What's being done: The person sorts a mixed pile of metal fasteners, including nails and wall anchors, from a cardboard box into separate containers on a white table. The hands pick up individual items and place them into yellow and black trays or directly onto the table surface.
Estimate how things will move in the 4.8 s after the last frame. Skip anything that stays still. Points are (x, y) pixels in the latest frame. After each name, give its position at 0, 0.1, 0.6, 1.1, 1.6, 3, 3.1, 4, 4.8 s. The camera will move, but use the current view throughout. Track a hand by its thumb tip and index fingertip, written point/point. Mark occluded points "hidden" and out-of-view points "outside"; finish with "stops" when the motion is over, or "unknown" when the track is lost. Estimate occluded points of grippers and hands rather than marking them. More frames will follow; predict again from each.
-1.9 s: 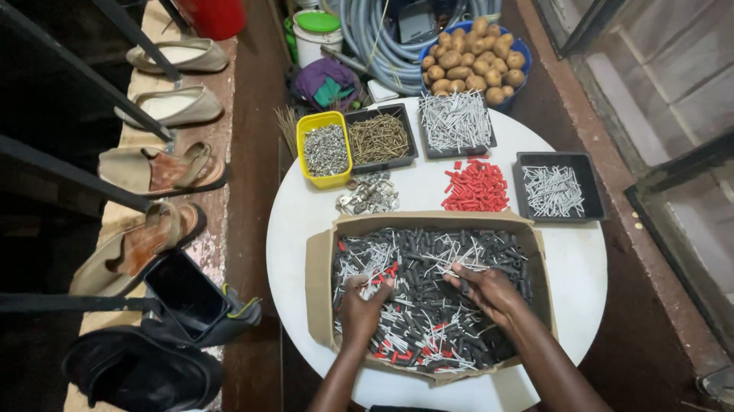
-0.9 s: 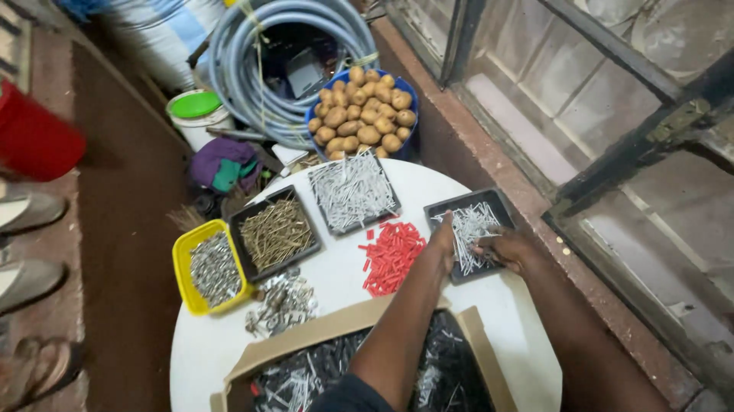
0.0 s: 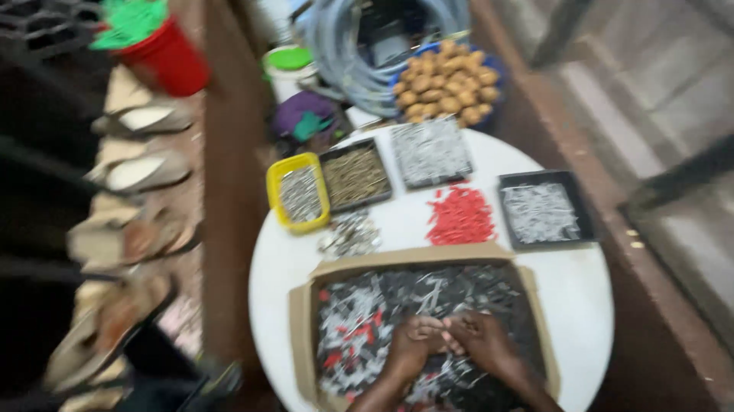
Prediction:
red wall anchors: hidden hidden hidden hidden (364, 325) (348, 312) (348, 315) (348, 342) hidden
left hand: (448, 337)/(442, 327) (440, 363)/(432, 354) (378, 382)/(374, 379) (370, 388)/(371, 386) (367, 332)/(363, 330) (348, 320)/(353, 306) (346, 314)/(355, 307) (349, 325)/(354, 329) (366, 342)/(364, 353)
right hand: (446, 324)/(450, 336) (442, 339)/(444, 346) (379, 314)/(368, 311) (379, 315)/(369, 297) (371, 331)/(376, 324) (367, 321)/(377, 320) (370, 324)/(377, 320) (374, 395)/(363, 380) (396, 347)/(395, 332)

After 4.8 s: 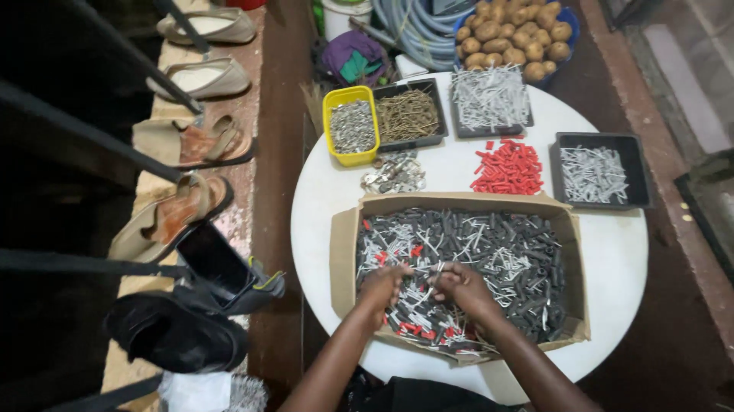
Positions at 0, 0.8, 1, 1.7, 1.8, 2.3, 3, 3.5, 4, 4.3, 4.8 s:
bunch of silver nails: (437, 272) (458, 274) (463, 272) (463, 236) (443, 242) (439, 270) (480, 293) (537, 280) (426, 279) (413, 291) (407, 293)
left hand: (410, 269)/(407, 279) (469, 267)/(465, 279) (467, 268)/(475, 278) (467, 232)/(479, 232) (442, 228)/(457, 223) (442, 255)/(457, 262) (485, 275)/(488, 291) (437, 285)/(440, 284) (425, 265)/(441, 264) (410, 267)/(418, 276) (407, 262)/(423, 270)
right hand: (436, 280)/(434, 268) (475, 248)/(469, 250) (472, 250)/(461, 252) (479, 239)/(468, 243) (500, 221)/(488, 217) (512, 184)/(519, 172) (490, 264)/(475, 275) (536, 255)/(530, 263) (437, 298)/(427, 300) (497, 263)/(488, 250) (485, 222)/(486, 238)

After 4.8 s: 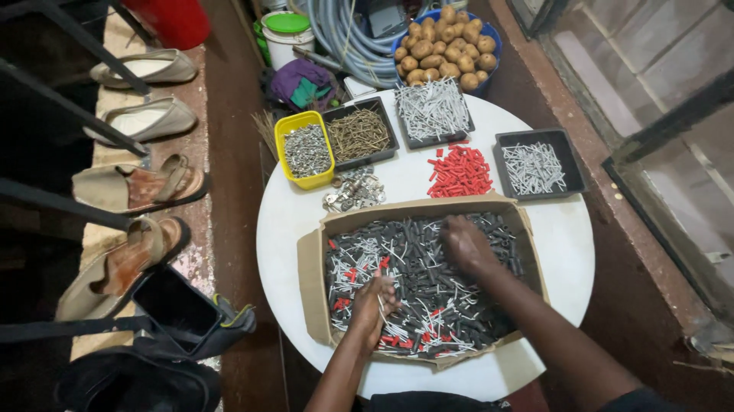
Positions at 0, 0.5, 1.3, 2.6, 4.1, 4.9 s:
bunch of silver nails: (381, 304) (387, 291) (395, 270) (412, 273) hidden hidden
left hand: (376, 274)/(393, 279) (401, 247)/(387, 262) (398, 263)/(403, 271) (400, 262)/(418, 269) (400, 298)/(377, 279) (382, 273)/(391, 275)
right hand: (444, 224)/(448, 240) (457, 247)/(461, 241) (423, 265)/(424, 253) (408, 281)/(414, 278) (514, 206)/(512, 200) (421, 276)/(424, 259)

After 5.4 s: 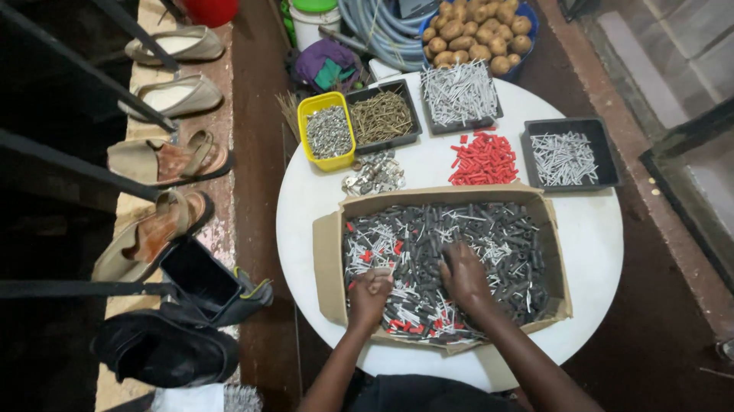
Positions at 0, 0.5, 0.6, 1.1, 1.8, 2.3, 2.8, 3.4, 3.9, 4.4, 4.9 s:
bunch of silver nails: hidden hidden hidden (411, 248) (415, 254) (420, 256) (429, 259) (475, 225) (574, 179) hidden hidden
left hand: (391, 282)/(391, 273) (401, 283)/(397, 281) (395, 265)/(396, 266) (408, 240)/(400, 237) (419, 253)/(411, 246) (422, 245)/(422, 242) (429, 246)/(429, 244) (401, 237)/(395, 238) (395, 260)/(393, 256) (395, 261)/(393, 251) (398, 284)/(395, 271)
right hand: (442, 264)/(444, 252) (441, 274)/(444, 270) (441, 263)/(448, 255) (433, 258)/(433, 248) (421, 263)/(421, 277) (423, 259)/(417, 272) (427, 257)/(430, 271) (482, 234)/(482, 249) (578, 170)/(580, 187) (569, 176)/(569, 169) (502, 260)/(506, 256)

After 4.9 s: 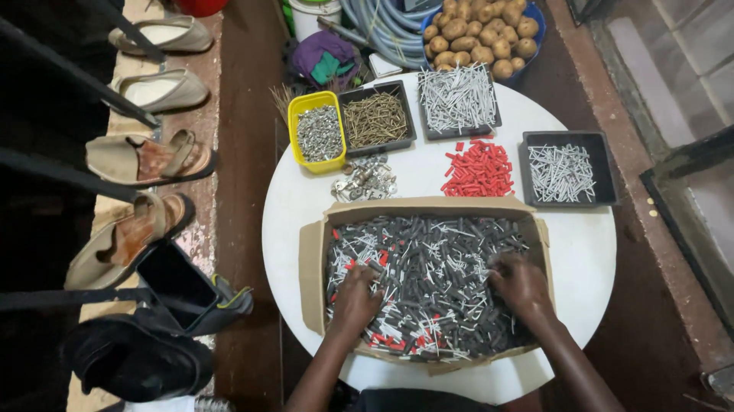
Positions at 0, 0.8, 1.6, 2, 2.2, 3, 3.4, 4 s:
left hand: (380, 292)/(378, 279) (414, 296)/(406, 283) (409, 345)/(405, 332) (405, 293)/(401, 289) (384, 273)/(398, 287) (378, 336)/(374, 322) (377, 336)/(369, 325) (384, 336)/(376, 325)
right hand: (488, 273)/(493, 268) (422, 291)/(428, 278) (421, 330)/(424, 334) (432, 291)/(432, 283) (413, 308)/(413, 285) (408, 327)/(402, 315) (392, 347)/(394, 339) (422, 318)/(413, 294)

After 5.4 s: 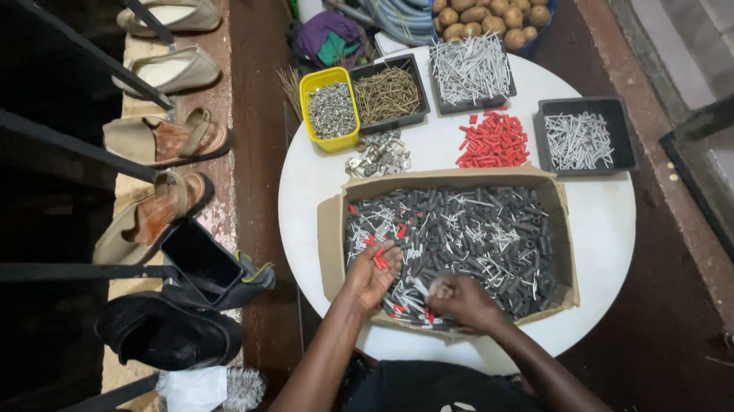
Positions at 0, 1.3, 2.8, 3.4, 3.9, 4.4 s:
bunch of silver nails: hidden (500, 217) (446, 233) (448, 238) (500, 211) hidden
left hand: (380, 246)/(391, 244) (487, 184)/(488, 186) (440, 240)/(442, 256) (447, 233)/(454, 245) (417, 261)/(425, 280) (434, 258)/(435, 255)
right hand: (429, 306)/(430, 297) (491, 216)/(492, 231) (443, 222)/(445, 237) (448, 224)/(445, 229) (506, 204)/(501, 204) (476, 261)/(467, 260)

